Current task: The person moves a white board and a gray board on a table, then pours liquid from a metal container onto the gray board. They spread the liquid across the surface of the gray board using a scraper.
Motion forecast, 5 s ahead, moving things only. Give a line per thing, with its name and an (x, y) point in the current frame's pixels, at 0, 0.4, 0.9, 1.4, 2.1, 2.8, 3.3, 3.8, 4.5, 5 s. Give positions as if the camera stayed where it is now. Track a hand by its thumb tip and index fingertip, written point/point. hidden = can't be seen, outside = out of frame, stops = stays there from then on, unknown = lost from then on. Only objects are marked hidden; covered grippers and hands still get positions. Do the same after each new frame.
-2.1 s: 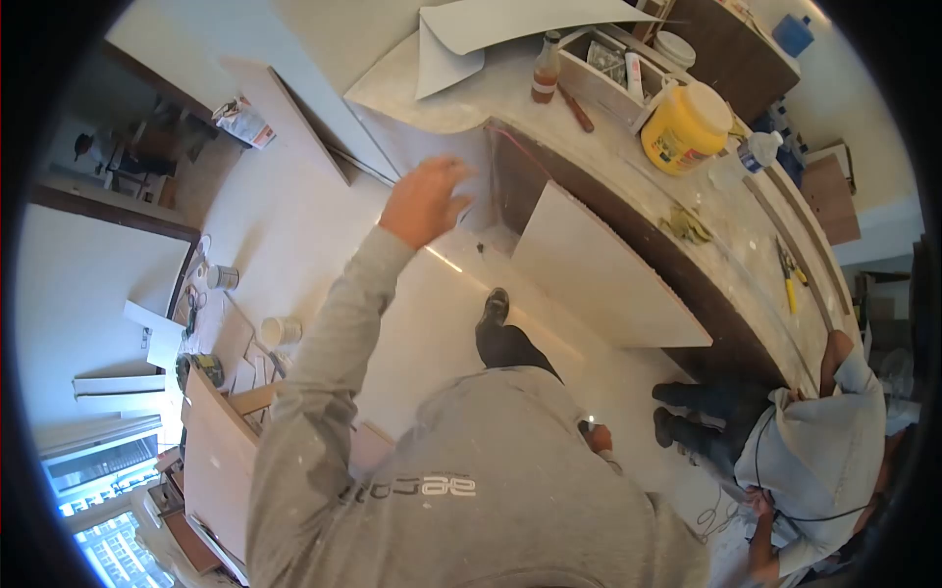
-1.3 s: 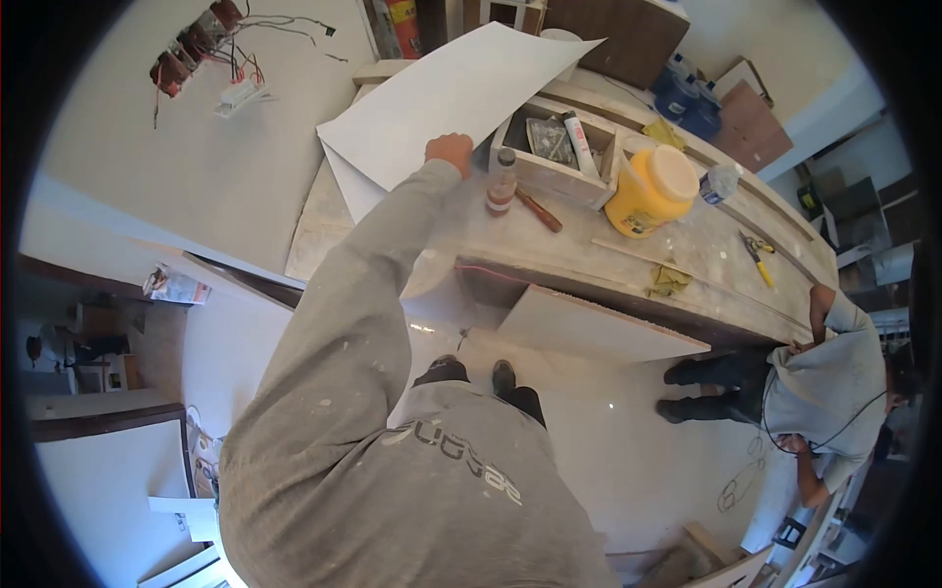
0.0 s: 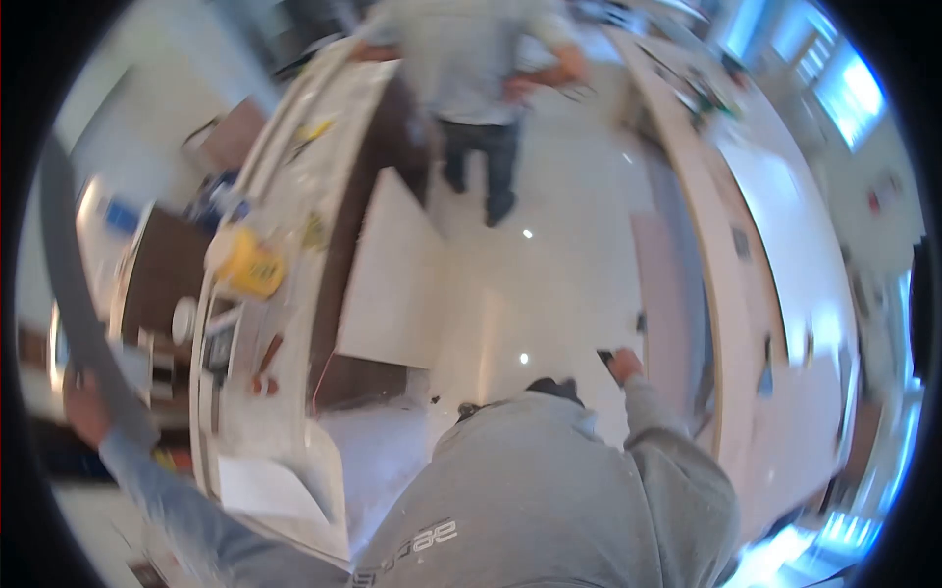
laminate board, white on one side and gray on the other: (77, 301) outside (801, 177) (750, 249) (745, 243) (762, 256) (768, 260) (741, 249) (763, 198) (794, 227)
wide metal scraper with a cream grip: (606, 360) (637, 340) (711, 377) (710, 457) (772, 363) (797, 379) (829, 423) (816, 438) (825, 415) (824, 455)
left hand: (84, 366)/(73, 355) (182, 37)/(167, 18) (782, 225)/(811, 216) (733, 338)/(746, 328) (648, 191)/(660, 185) (709, 283)/(721, 274) (752, 320)/(761, 309) (748, 313)/(760, 296) (832, 204)/(837, 199) (866, 203)/(869, 200)
right hand: (609, 359)/(615, 358) (645, 349)/(642, 345) (714, 388)/(715, 383) (710, 464)/(712, 463) (778, 367)/(776, 373) (797, 392)/(800, 387) (825, 449)/(832, 432) (814, 461)/(820, 446) (823, 437)/(830, 423) (819, 474)/(828, 464)

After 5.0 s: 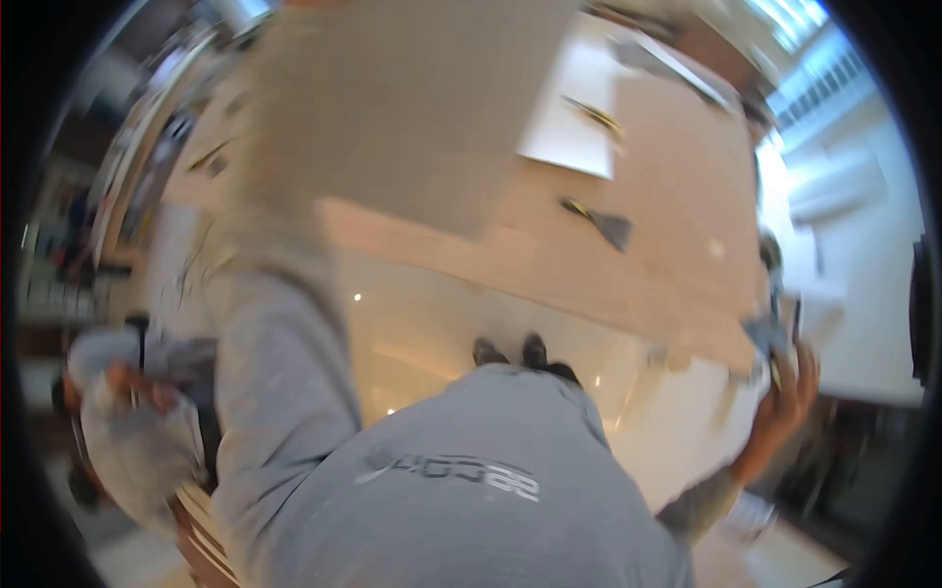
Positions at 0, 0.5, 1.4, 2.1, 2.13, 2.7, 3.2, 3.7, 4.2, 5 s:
laminate board, white on one side and gray on the other: (434, 103) (509, 107) (495, 77) (524, 193) (523, 194) (556, 179) (556, 179) (556, 179) (556, 179) (537, 165)
wide metal scraper with a cream grip: (767, 335) (781, 325) (796, 283) (794, 322) (792, 319) (790, 292) (821, 307) (819, 307) (817, 299) (821, 296)
putty knife with a black and yellow handle: (598, 222) (598, 222) (598, 222) hidden hidden hidden (627, 223) (581, 220) (624, 242) (689, 181)
left hand: outside (434, 14)/(429, 1) outside (487, 241)/(468, 231) (488, 245)/(470, 235) (634, 303)/(629, 288) (635, 255)/(630, 222) (603, 230)/(606, 195) (613, 232)/(646, 212) (581, 243)/(584, 209)
right hand: (778, 370)/(782, 346) (797, 355)/(799, 336) (808, 307)/(811, 291) (804, 345)/(806, 326) (804, 344)/(806, 326) (800, 314)/(801, 296) (825, 324)/(828, 310) (822, 324)/(825, 311) (822, 319)/(824, 303) (828, 314)/(829, 301)

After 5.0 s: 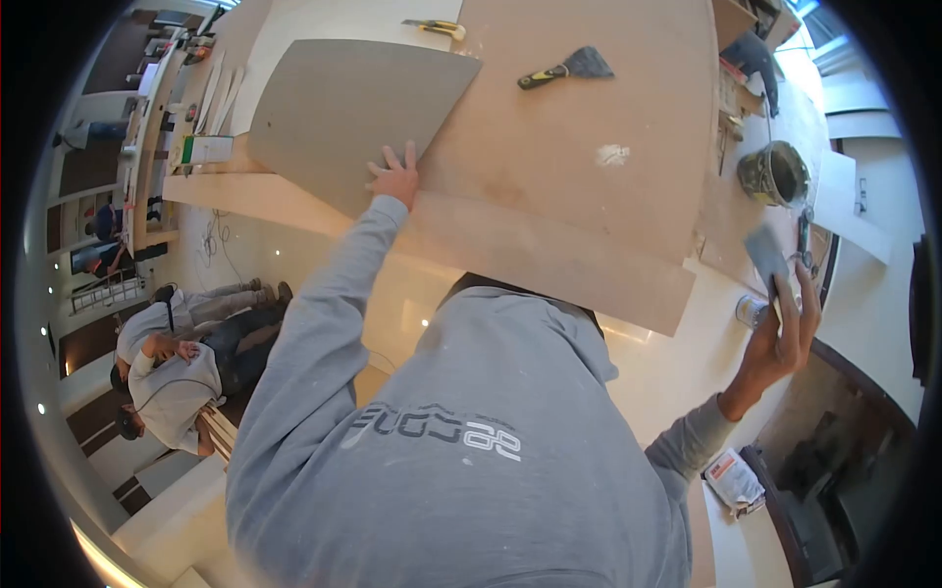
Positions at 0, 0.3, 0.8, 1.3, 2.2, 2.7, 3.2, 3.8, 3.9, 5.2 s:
laminate board, white on one side and gray on the other: (353, 115) (381, 135) (442, 200) (446, 208) (422, 186) (451, 173) (477, 175) stops
wide metal scraper with a cream grip: (767, 257) (749, 238) (763, 292) (759, 310) (476, 221) (486, 328) (498, 350) (592, 263) (606, 258) (415, 172)
left hand: (410, 179)/(410, 142) (448, 198)/(440, 167) (594, 254)/(579, 197) (451, 259)/(429, 222) (263, 212)/(262, 202) (365, 253)/(369, 215) (366, 244)/(397, 218) (519, 108)/(532, 88) (545, 89)/(558, 72) unknown
right hand: (780, 298)/(782, 272) (770, 292)/(766, 255) (772, 324)/(776, 306) (765, 340)/(772, 326) (495, 262)/(475, 231) (491, 370)/(481, 349) (497, 402)/(492, 383) (593, 325)/(597, 294) (610, 317)/(614, 286) unknown

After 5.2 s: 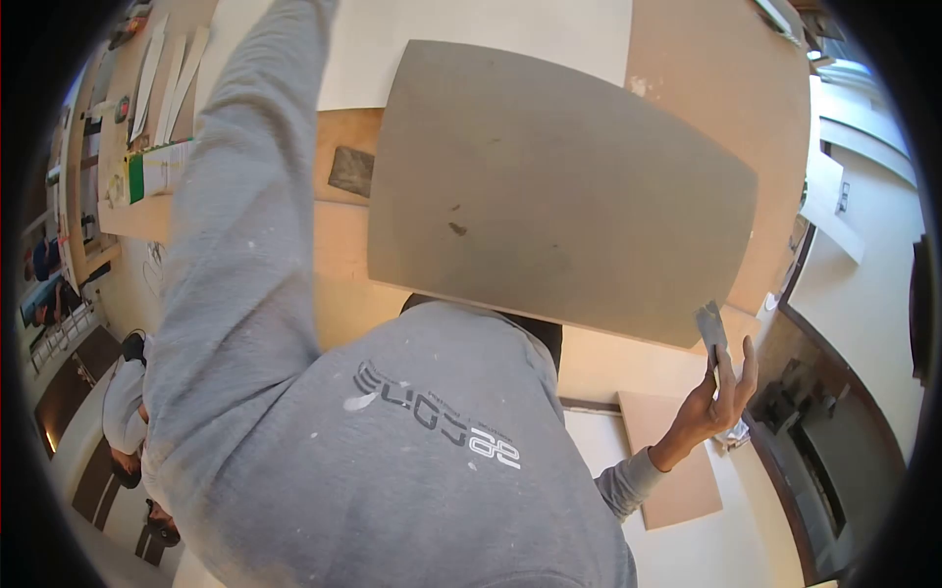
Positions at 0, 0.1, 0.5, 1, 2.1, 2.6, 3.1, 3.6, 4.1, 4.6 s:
laminate board, white on one side and gray on the other: (559, 188) (559, 188) (559, 188) (559, 188) (559, 188) (559, 188) (559, 188) (559, 188) (568, 210) (640, 234)
wide metal scraper with a cream grip: (705, 333) (695, 326) (673, 287) (668, 285) (656, 296) (649, 322) (669, 309) (712, 398) (657, 349) (696, 385)

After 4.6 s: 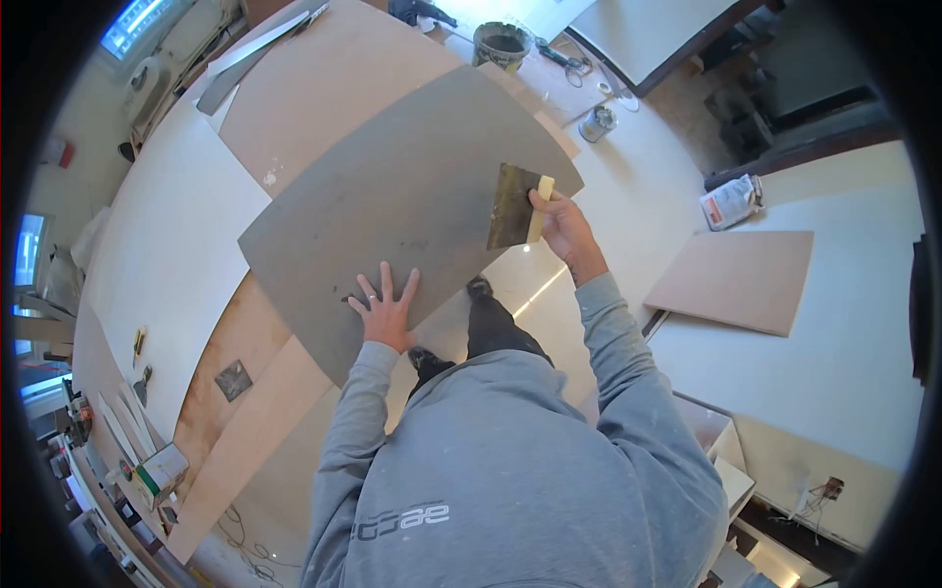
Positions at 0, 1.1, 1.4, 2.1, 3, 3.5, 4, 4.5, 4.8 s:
laminate board, white on one side and gray on the other: (409, 213) (426, 192) stops
wide metal scraper with a cream grip: (518, 207) (499, 165) (499, 165) (499, 165) (520, 140) (540, 97) (498, 232) (489, 155) (426, 180)
left hand: (407, 336)/(416, 272) (422, 298)/(435, 235) (431, 298)/(438, 232) (427, 295)/(436, 232) (424, 296)/(433, 233) (424, 297)/(434, 233) (431, 294)/(394, 242) (431, 297)/(403, 271) (473, 310)/(462, 286)
right hand: (534, 192)/(525, 184) (540, 134)/(541, 104) (555, 149)/(550, 123) (534, 124)/(532, 126) (525, 131)/(524, 118) (547, 96)/(538, 81) (478, 259)/(472, 255) (519, 133)/(512, 131) (473, 198)/(452, 191)

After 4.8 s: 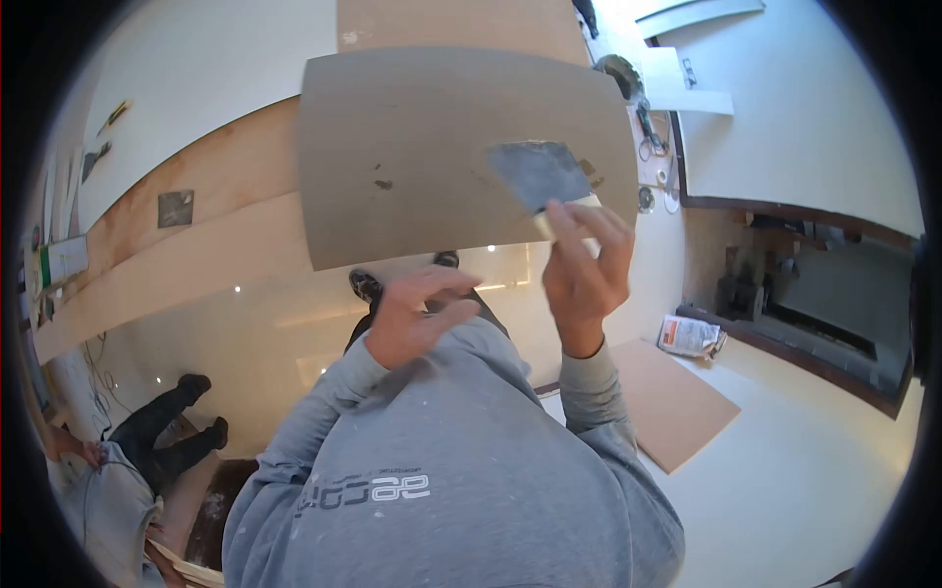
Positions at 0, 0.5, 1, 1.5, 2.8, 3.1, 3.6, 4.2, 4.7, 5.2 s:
wide metal scraper with a cream grip: (542, 179) (379, 197) (359, 189) (395, 215) (89, 327) (77, 282) (107, 231) (153, 328) (232, 390) (298, 379)
green and white rectangular metal can: (60, 262) (60, 262) (60, 262) (60, 262) (60, 262) (60, 262) (60, 262) (47, 276) (68, 328) (264, 297)
left hand: (468, 310)/(472, 281) (406, 281)/(411, 289) (378, 242)/(398, 258) (423, 245)/(439, 258) (164, 412)/(171, 415) (122, 395)/(120, 393) unknown
right hand: (560, 225)/(554, 208) (393, 274)/(391, 246) (491, 190)/(468, 159) (495, 181)/(487, 154) (91, 321)/(88, 313) (78, 278)/(78, 265) (112, 226)/(117, 209) (159, 340)/(167, 321) (246, 396)/(249, 377) (304, 387)/(299, 379)

